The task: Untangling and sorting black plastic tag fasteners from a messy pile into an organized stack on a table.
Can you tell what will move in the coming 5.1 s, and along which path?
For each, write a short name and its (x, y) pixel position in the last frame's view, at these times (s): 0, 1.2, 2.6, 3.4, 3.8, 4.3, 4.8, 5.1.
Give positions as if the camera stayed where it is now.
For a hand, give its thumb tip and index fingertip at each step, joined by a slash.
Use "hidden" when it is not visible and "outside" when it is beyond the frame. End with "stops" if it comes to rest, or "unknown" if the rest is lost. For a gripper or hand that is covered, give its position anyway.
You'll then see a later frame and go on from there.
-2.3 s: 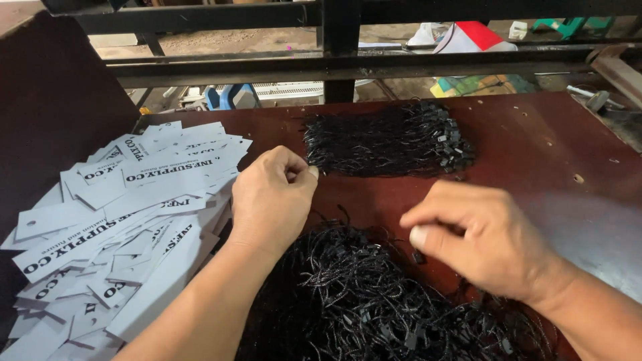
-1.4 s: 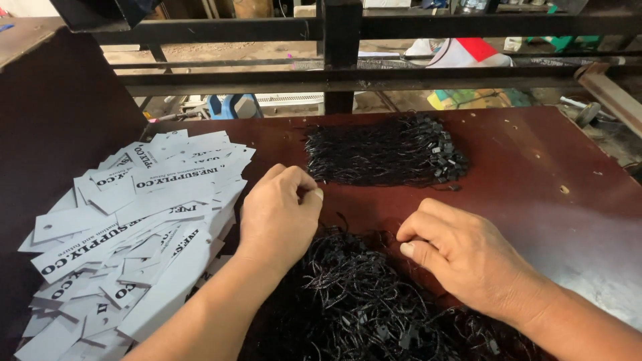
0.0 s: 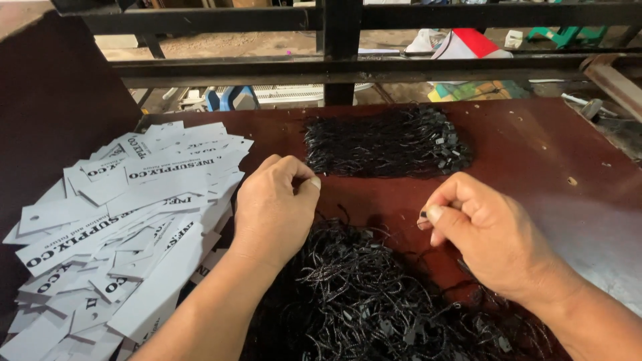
black string tag fastener: (425, 217) (437, 167) (385, 173) hidden hidden hidden hidden hidden
black string tag fastener: hidden hidden hidden hidden (406, 240) (409, 235) (409, 229) (442, 199)
left hand: (308, 180)/(314, 192) (364, 191)/(369, 187) (309, 167)/(300, 181) (349, 214)/(335, 221) (345, 207)/(335, 218) (348, 205)/(341, 219) (365, 183)/(358, 189) (422, 225)/(418, 244)
right hand: (437, 211)/(431, 221) (505, 154)/(501, 159) (460, 167)/(461, 175) (404, 253)/(400, 246) (429, 231)/(409, 224) (439, 226)/(419, 223) (443, 233)/(413, 233) (474, 171)/(464, 168)

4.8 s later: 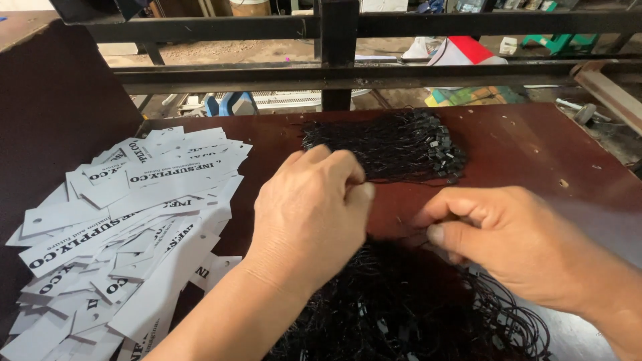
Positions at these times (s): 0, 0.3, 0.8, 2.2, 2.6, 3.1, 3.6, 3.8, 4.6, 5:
black string tag fastener: (403, 231) (433, 201) (389, 184) (378, 177) (380, 176) hidden hidden hidden hidden hidden
left hand: (360, 186)/(352, 192) (414, 226)/(410, 244) (310, 178)/(312, 195) (312, 172)/(303, 185) (312, 172)/(303, 183) (312, 173)/(307, 182) (338, 217)/(332, 217) (334, 218)/(320, 223) (345, 218)/(324, 223) (344, 223)/(340, 221)
right hand: (436, 235)/(407, 235) (465, 174)/(455, 171) (476, 189)/(472, 183) (445, 173)/(454, 185) (449, 171)/(456, 183) (411, 243)/(396, 224) (396, 264)/(392, 246) (402, 242)/(411, 248) (404, 239)/(412, 247) (419, 231)/(404, 233)

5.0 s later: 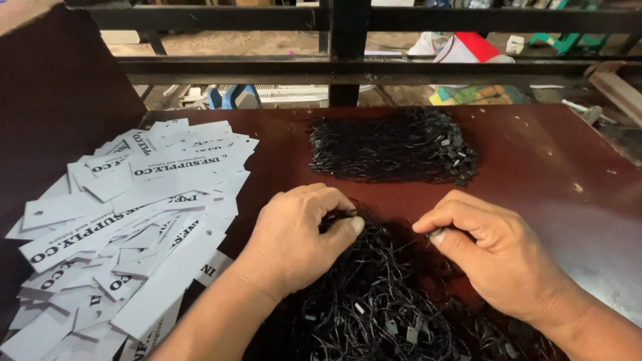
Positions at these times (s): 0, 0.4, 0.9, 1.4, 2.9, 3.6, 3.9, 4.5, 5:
black string tag fastener: (406, 244) (409, 220) (419, 216) (418, 225) (442, 181) (398, 193) (390, 187) (390, 177) (391, 174)
left hand: (355, 223)/(350, 220) (356, 222)/(349, 216) (367, 203)/(364, 209) (383, 190)/(382, 183) (386, 176)/(401, 186) (313, 185)/(310, 203) (298, 183)/(306, 195) (316, 169)/(305, 184) (318, 168)/(306, 181)
right hand: (433, 233)/(418, 235) (439, 220)/(433, 220) (444, 215)/(436, 214) (453, 223)/(435, 212) (483, 183)/(482, 175) (476, 197)/(471, 206) (470, 191)/(468, 199) (458, 175)/(468, 187) (463, 169)/(468, 185)

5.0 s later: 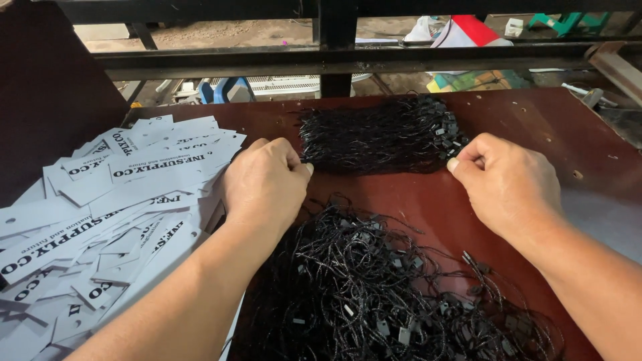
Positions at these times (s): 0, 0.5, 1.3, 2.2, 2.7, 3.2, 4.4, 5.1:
black string tag fastener: (381, 168) (394, 175) hidden hidden hidden hidden hidden hidden
black string tag fastener: hidden hidden (389, 200) (379, 235) (387, 211) (387, 225) (430, 190) (416, 179)
tangled pile of black tag fasteners: (367, 289) (367, 289) (380, 292) (381, 303) (382, 300) (385, 312) (373, 296) (373, 296)
left hand: (306, 165)/(294, 178) (364, 206)/(325, 227) (367, 208)/(372, 203) (366, 235)/(368, 227) (357, 231)/(370, 223) (384, 238)/(377, 248) (378, 215)/(381, 241) (373, 179)/(362, 209)
right hand: (457, 161)/(462, 177) (474, 160)/(473, 173) (408, 198)/(399, 192) (386, 236)/(376, 221) (405, 221)/(409, 232) (391, 240)/(394, 243) (479, 160)/(482, 162) (463, 172)/(458, 167)

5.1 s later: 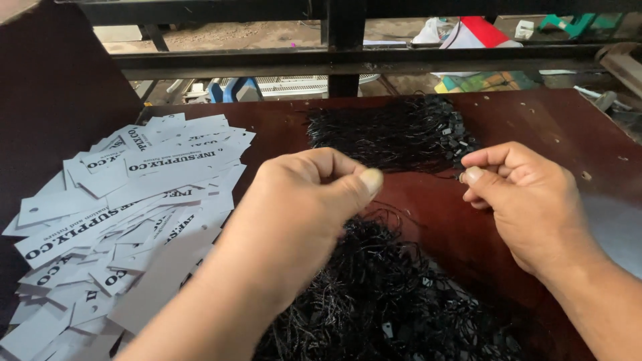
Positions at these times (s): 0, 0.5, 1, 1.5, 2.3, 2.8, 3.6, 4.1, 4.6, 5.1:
black string tag fastener: (421, 175) (385, 177) (380, 180) (383, 172) (383, 169) (388, 167) hidden hidden hidden hidden
left hand: (379, 173)/(368, 202) (298, 176)/(292, 195) (297, 182)/(297, 200) (308, 169)/(303, 180) (308, 164)/(300, 177) (306, 165)/(308, 166) (372, 216)/(342, 229) (388, 234)/(347, 223) (370, 196)/(342, 212) (369, 192)/(346, 212)
right hand: (469, 170)/(463, 165) (471, 172)/(469, 170) (461, 180)/(459, 183) (456, 171)/(462, 175) (459, 162)/(465, 173) (481, 162)/(472, 169) (487, 258)/(518, 240) (475, 240)/(476, 212) (485, 273)/(462, 244) (482, 258)/(460, 224)

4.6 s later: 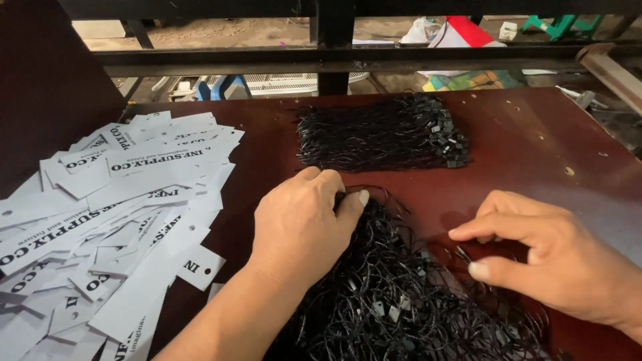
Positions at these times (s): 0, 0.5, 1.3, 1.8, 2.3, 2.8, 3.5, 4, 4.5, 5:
black string tag fastener: hidden hidden hidden (437, 211) (436, 195) (420, 199) (399, 199) (408, 182) (428, 203) (393, 172)
left hand: (361, 194)/(333, 210) (360, 190)/(337, 210) (383, 204)/(378, 211) (422, 207)/(409, 167) (417, 205)/(417, 225) (356, 200)/(358, 212) (299, 189)/(312, 205) (324, 177)/(334, 176) (358, 202)/(346, 221) (299, 171)/(307, 191)
right hand: (474, 268)/(452, 240) (471, 254)/(449, 220) (421, 271)/(428, 255) (460, 207)/(443, 201) (464, 185)/(454, 196) (482, 209)/(468, 202) (494, 209)/(491, 206) (493, 180)/(473, 178) (492, 198)/(496, 190) (487, 179)/(476, 174)

